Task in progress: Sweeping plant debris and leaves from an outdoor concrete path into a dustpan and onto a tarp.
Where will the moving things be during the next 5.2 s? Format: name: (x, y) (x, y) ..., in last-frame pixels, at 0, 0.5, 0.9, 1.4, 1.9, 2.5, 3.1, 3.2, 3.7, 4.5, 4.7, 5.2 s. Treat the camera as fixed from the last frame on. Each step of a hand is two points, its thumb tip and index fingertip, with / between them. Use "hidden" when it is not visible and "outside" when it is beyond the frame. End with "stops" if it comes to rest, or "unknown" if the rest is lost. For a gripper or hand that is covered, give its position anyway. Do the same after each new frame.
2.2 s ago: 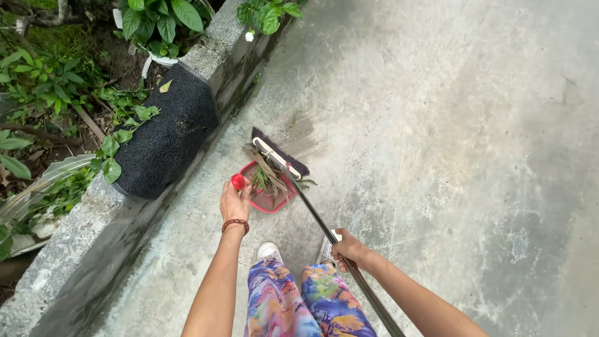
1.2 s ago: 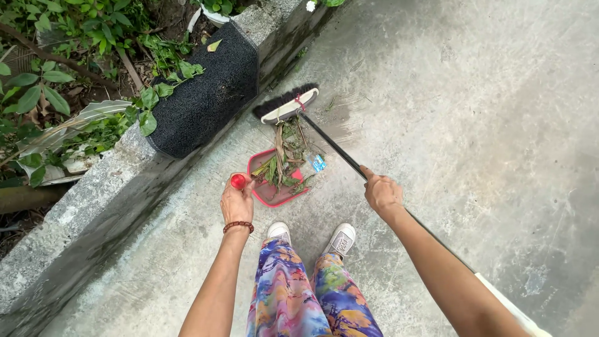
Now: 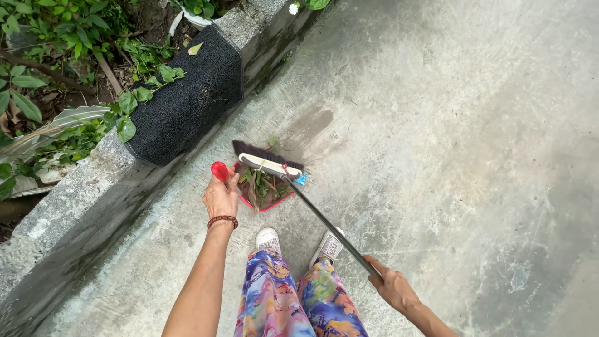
black-bristled broom with metal handle: (271, 165) (274, 142) (265, 170) (278, 138) (320, 130) (285, 133) (294, 158) (295, 155) (283, 205) (308, 164) (283, 165) (302, 159)
red long-handled dustpan: (264, 185) (259, 191) (254, 196) (259, 198) (270, 191) (248, 218) (243, 224) (247, 219) (233, 226) (238, 227) (247, 226) (249, 220)
bunch of green and brown leaves: (263, 183) (259, 186) (253, 194) (255, 198) (265, 196) (244, 223) (238, 229) (241, 224) (229, 230) (234, 231) (244, 229) (245, 224)
small blue wrapper: (301, 179) hidden hidden hidden hidden (295, 214) (295, 214) (295, 214) (306, 194) (321, 164) stops
left hand: (236, 177)/(231, 174) (236, 198)/(231, 198) (233, 198)/(229, 196) (229, 215)/(226, 216) (216, 225)/(212, 227) (164, 303)/(156, 307) (151, 287)/(145, 290) (150, 278)/(144, 280) (129, 269)/(123, 273) (143, 286)/(134, 287) (148, 284)/(142, 286) (165, 277)/(159, 281)
right hand: (370, 276)/(368, 253) (374, 263)/(374, 241) (349, 268)/(349, 249) (367, 278)/(369, 257) (380, 250)/(383, 233) (368, 205)/(364, 189) (394, 227)/(390, 212) (394, 243)/(392, 229) (390, 302)/(390, 284) (399, 225)/(400, 214) (393, 229)/(391, 219) (391, 230)/(395, 228)

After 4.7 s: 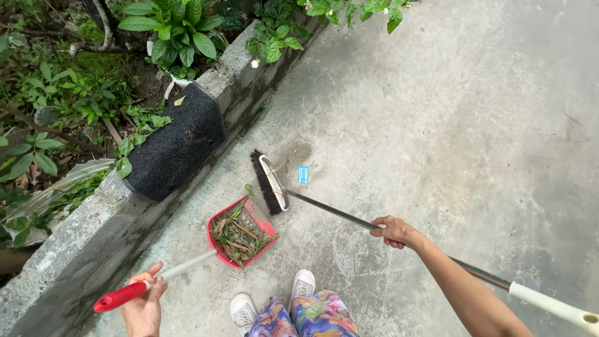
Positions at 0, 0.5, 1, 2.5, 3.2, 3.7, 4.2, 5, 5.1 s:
black-bristled broom with metal handle: (272, 183) (291, 178) (285, 167) (299, 172) (307, 161) (284, 178) (300, 174) (269, 167) (257, 180)
red long-handled dustpan: (241, 233) (242, 226) (248, 228) (255, 239) (242, 228) (247, 221) (249, 202) (241, 204) (237, 207)
bunch of green and brown leaves: (239, 236) (238, 230) (244, 231) (251, 240) (238, 231) (243, 223) (246, 204) (238, 207) (236, 207)
small blue wrapper: (303, 174) (303, 174) (303, 174) (312, 176) (296, 182) (285, 200) (291, 199) (250, 197) (247, 197)
left hand: (159, 280)/(153, 281) (172, 273)/(167, 275) (186, 268)/(183, 269) (198, 254)/(196, 256) (197, 242)/(195, 242) (213, 218)/(208, 216) (215, 209)/(213, 208) (218, 207)/(215, 204) (220, 208)/(213, 206)
right hand: (372, 232)/(372, 225) (372, 235)/(378, 234) (342, 221)/(346, 234) (392, 249)/(399, 255) (346, 252)/(350, 235) (346, 295)/(350, 275) (322, 271)/(331, 252) (295, 279)/(304, 256) (292, 292)/(300, 270)

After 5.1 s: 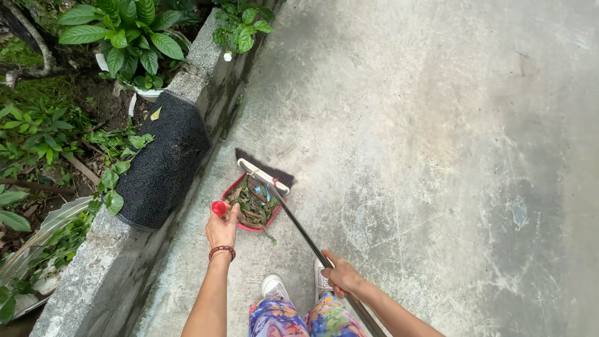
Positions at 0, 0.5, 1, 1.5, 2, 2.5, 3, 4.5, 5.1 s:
black-bristled broom with metal handle: (265, 173) (324, 156) (403, 110) (451, 54) outside outside outside outside outside
red long-handled dustpan: (252, 203) (289, 206) (356, 150) (416, 77) (441, 11) outside outside outside outside
bunch of green and brown leaves: (251, 204) (285, 208) (353, 152) (414, 79) (439, 12) outside outside outside outside
small blue wrapper: (260, 191) (303, 206) (377, 147) (442, 69) (465, 0) outside outside outside outside
left hand: (235, 207)/(228, 208) (262, 204)/(255, 202) (314, 132)/(305, 138) (378, 54)/(368, 67) outside/(406, 3) outside outside outside outside
right hand: (327, 273)/(327, 252) (369, 259)/(372, 249) (421, 207)/(422, 202) (457, 153)/(454, 152) (486, 81)/(483, 91) outside outside outside outside

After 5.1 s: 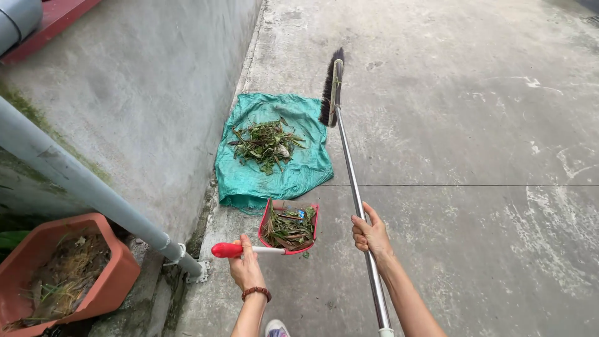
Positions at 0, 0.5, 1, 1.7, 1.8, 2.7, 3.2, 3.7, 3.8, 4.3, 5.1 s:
black-bristled broom with metal handle: (333, 90) (308, 72) (299, 105) (296, 116) (297, 116) (299, 125) (300, 125) (302, 125) (303, 126) (305, 129) (312, 137)
red long-handled dustpan: (289, 227) (278, 163) (267, 136) (261, 123) (261, 122) (261, 117) (262, 119) (263, 128) (262, 119) (258, 111) (256, 100)
bunch of green and brown leaves: (287, 229) (265, 138) (252, 99) (247, 85) (248, 83) (243, 76) (246, 75) (250, 82) (246, 69) (250, 53) (250, 53)
small blue wrapper: (301, 214) (295, 169) (285, 153) (279, 151) (279, 151) (282, 148) (281, 135) (289, 141) stops
left hand: (243, 236)/(244, 241) (244, 164)/(249, 176) (237, 130)/(239, 143) (242, 118)/(239, 119) (243, 114)/(239, 115) (246, 97)/(242, 100) (248, 101)/(243, 103) (250, 108)/(244, 109) (246, 98)/(242, 99) (245, 91)/(240, 93) (240, 72)/(235, 76)
right hand: (353, 218)/(359, 202) (327, 160)/(334, 154) (314, 141)/(320, 144) (322, 113)/(320, 112) (321, 113)/(322, 112) (318, 125)/(318, 132) (315, 127)/(315, 132) (313, 126)/(314, 132) (313, 126)/(315, 132) (314, 128)/(315, 133) (316, 137)/(318, 141)

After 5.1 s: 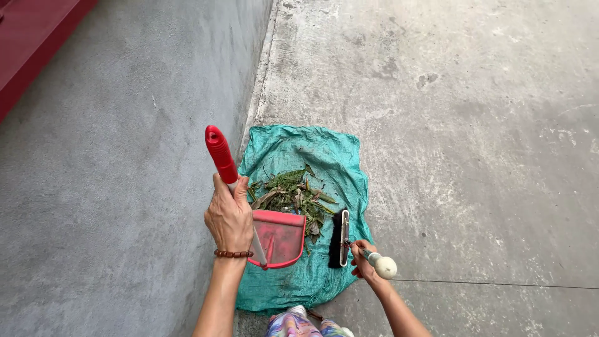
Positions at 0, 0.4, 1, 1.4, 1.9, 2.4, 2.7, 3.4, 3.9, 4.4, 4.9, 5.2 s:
black-bristled broom with metal handle: (343, 239) (338, 234) (337, 231) (335, 226) (336, 227) (334, 229) (330, 249) (369, 313) outside outside outside outside
red long-handled dustpan: (275, 238) (275, 264) (279, 226) (274, 243) (278, 236) (280, 236) (289, 237) (333, 277) outside outside outside outside
left hand: (242, 179)/(229, 179) (253, 197)/(243, 195) (248, 185)/(236, 182) (251, 190)/(239, 190) (251, 188)/(238, 185) (263, 194)/(252, 191) (275, 191)/(263, 188) (358, 250)/(348, 238) (451, 324)/(440, 306) outside outside outside
right hand: (351, 244)/(350, 246) (343, 240)/(343, 242) (339, 239)/(339, 240) (337, 237)/(337, 237) (342, 238)/(342, 239) (371, 215)/(369, 220) (386, 223)/(385, 231) (448, 335)/outside outside outside outside outside

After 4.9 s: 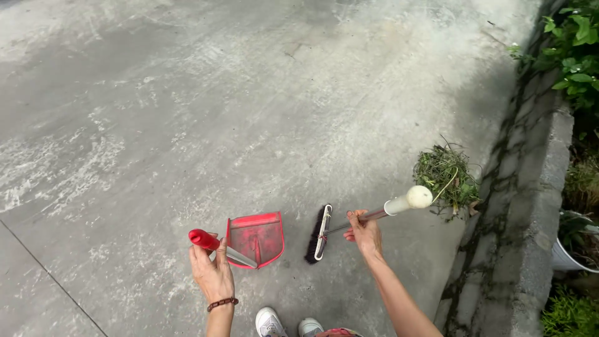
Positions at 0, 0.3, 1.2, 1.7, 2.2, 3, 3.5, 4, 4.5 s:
black-bristled broom with metal handle: (321, 233) (349, 229) (372, 222) (416, 154) (454, 135) (461, 84) (465, 104) (479, 88) (478, 132)
red long-handled dustpan: (256, 240) (276, 218) (344, 131) (366, 85) (386, 73) (420, 64) (428, 62) (425, 58) (423, 55)
pile of green weeds and stems: (446, 179) (446, 179) (446, 179) (446, 179) (446, 179) (446, 130) (446, 141) (439, 118) (426, 131)
left hand: (222, 241)/(211, 237) (251, 213)/(243, 208) (319, 118)/(316, 114) (354, 75)/(352, 71) (376, 61)/(374, 59) (407, 56)/(408, 53) (410, 51)/(411, 49) (409, 52)/(409, 51) (406, 48)/(405, 48)
right hand: (349, 213)/(351, 219) (388, 225)/(388, 231) (397, 229)/(397, 230) (413, 173)/(411, 175) (419, 173)/(415, 172) (414, 127)/(411, 129) (421, 126)/(421, 130) (435, 123)/(432, 126) (434, 152)/(433, 156)

